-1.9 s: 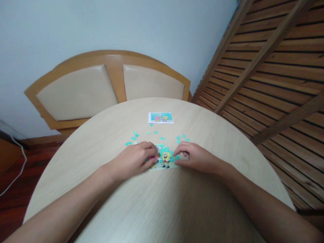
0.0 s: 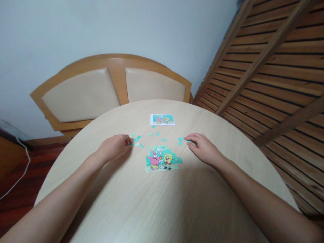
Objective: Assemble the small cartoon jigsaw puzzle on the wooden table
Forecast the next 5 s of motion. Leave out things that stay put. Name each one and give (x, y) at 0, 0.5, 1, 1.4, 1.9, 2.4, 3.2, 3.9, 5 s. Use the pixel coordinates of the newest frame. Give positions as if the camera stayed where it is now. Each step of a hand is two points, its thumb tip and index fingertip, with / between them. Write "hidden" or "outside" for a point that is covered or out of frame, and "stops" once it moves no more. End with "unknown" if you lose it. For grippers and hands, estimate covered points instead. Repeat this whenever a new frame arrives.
pale green puzzle piece: (137, 144) (137, 144) (137, 144) (137, 143) (135, 144) (141, 145) (146, 169) (144, 170) (147, 169)
left hand: (129, 146)/(130, 145) (126, 143)/(131, 143) (128, 142)/(133, 143) (135, 145)/(137, 145) (134, 147)/(134, 146) (140, 145)/(140, 147) (149, 168)/(143, 169) (142, 175)/(143, 169) (146, 172)/(143, 168)
right hand: (188, 142)/(183, 140) (187, 142)/(183, 140) (187, 143)/(183, 140) (187, 143)/(183, 140) (187, 143)/(183, 140) (187, 143)/(183, 140) (172, 171)/(164, 160) stops

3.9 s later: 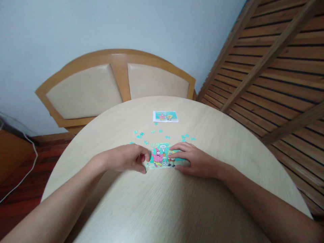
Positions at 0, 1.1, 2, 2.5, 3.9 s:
left hand: (145, 172)/(146, 165) (149, 169)/(146, 165) (150, 172)/(150, 175) (159, 166)/(154, 168) (143, 135)/(143, 135)

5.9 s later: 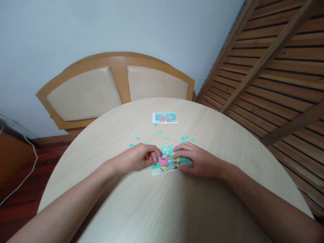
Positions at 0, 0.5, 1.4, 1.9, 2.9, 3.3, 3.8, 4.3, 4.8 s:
partly assembled cartoon jigsaw puzzle: (169, 160) (169, 160) (169, 160) (169, 160) (170, 159) (170, 161) (173, 164) stops
teal puzzle piece: hidden hidden (192, 140) (192, 142) (184, 143) (183, 145) (180, 147) (180, 148) (186, 147)
left hand: (156, 163)/(161, 160) (152, 153)/(154, 152) (135, 138)/(133, 138) (138, 141)/(137, 140) (164, 175)/(171, 165) (163, 176)/(168, 166) (166, 181)/(172, 170) stops
right hand: (179, 168)/(173, 161) (179, 168)/(173, 161) (194, 141)/(188, 138) (192, 141)/(189, 140) (185, 142)/(184, 142) (185, 144)/(181, 143) (181, 148)/(178, 147) (182, 148)/(179, 148) (189, 148)/(185, 147)

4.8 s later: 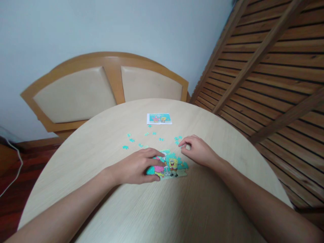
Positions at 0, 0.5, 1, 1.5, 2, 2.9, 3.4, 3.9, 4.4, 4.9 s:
teal puzzle piece: (177, 142) (176, 143) (174, 147) (173, 149) (173, 150) hidden hidden hidden hidden hidden
teal puzzle piece: (162, 140) (162, 140) (162, 140) (162, 140) (162, 140) (162, 140) (160, 140) (154, 144) (150, 149) (155, 151)
left hand: (160, 181)/(165, 169) (159, 181)/(165, 169) (160, 181)/(167, 168) (160, 181)/(167, 169) (160, 181)/(167, 169) (159, 164)/(164, 155) (155, 154)/(161, 141) (152, 148)/(157, 142) (147, 149)/(151, 151) (156, 151)/(157, 152)
right hand: (183, 148)/(179, 147) (176, 145)/(178, 142) (176, 148)/(174, 147) (175, 148)/(172, 149) (175, 149)/(173, 151) (179, 143)/(176, 142) (179, 142)/(176, 141) (179, 143)/(176, 142) (179, 143)/(176, 142) (173, 148)/(171, 144)

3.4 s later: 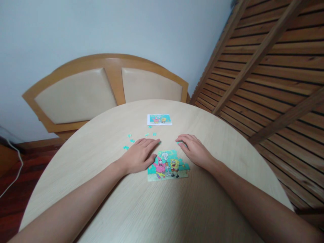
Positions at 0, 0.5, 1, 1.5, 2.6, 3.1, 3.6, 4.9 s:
teal puzzle piece: (160, 141) (154, 145) (150, 150) (156, 151) (155, 157) (154, 158) hidden hidden
left hand: (156, 155)/(161, 142) (153, 149)/(157, 143) (148, 150)/(152, 151) (157, 152)/(157, 153) (155, 156)/(158, 158) (154, 156)/(155, 158) (147, 148)/(149, 147) (143, 142)/(145, 139)
right hand: (179, 143)/(176, 142) (179, 144)/(176, 142) (179, 144)/(176, 142) (174, 148)/(172, 144) (169, 163)/(164, 154) (169, 163)/(164, 154) (169, 162)/(165, 154) (172, 151)/(168, 146)

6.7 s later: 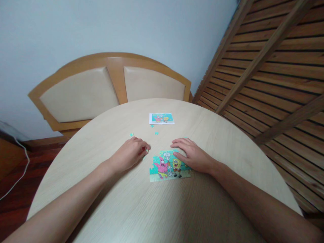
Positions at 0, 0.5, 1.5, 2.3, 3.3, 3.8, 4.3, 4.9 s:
green and yellow puzzle piece: (148, 150) (157, 153) (155, 155) hidden hidden hidden hidden hidden
teal and yellow puzzle piece: (132, 135) (132, 135) (132, 135) (132, 135) (131, 136) (134, 136) (143, 140) (154, 153)
left hand: (148, 151)/(150, 152) (158, 152)/(158, 156) (156, 152)/(156, 155) (129, 138)/(131, 136) (131, 136)/(130, 137) (133, 136)/(134, 136) (143, 140)/(146, 141) (155, 152)/(157, 153)
right hand: (174, 153)/(170, 148) (171, 163)/(166, 154) (172, 159)/(166, 155) (185, 142)/(182, 139) (184, 142)/(180, 141) (170, 170)/(165, 156) (173, 171)/(167, 157) (173, 171)/(167, 157)

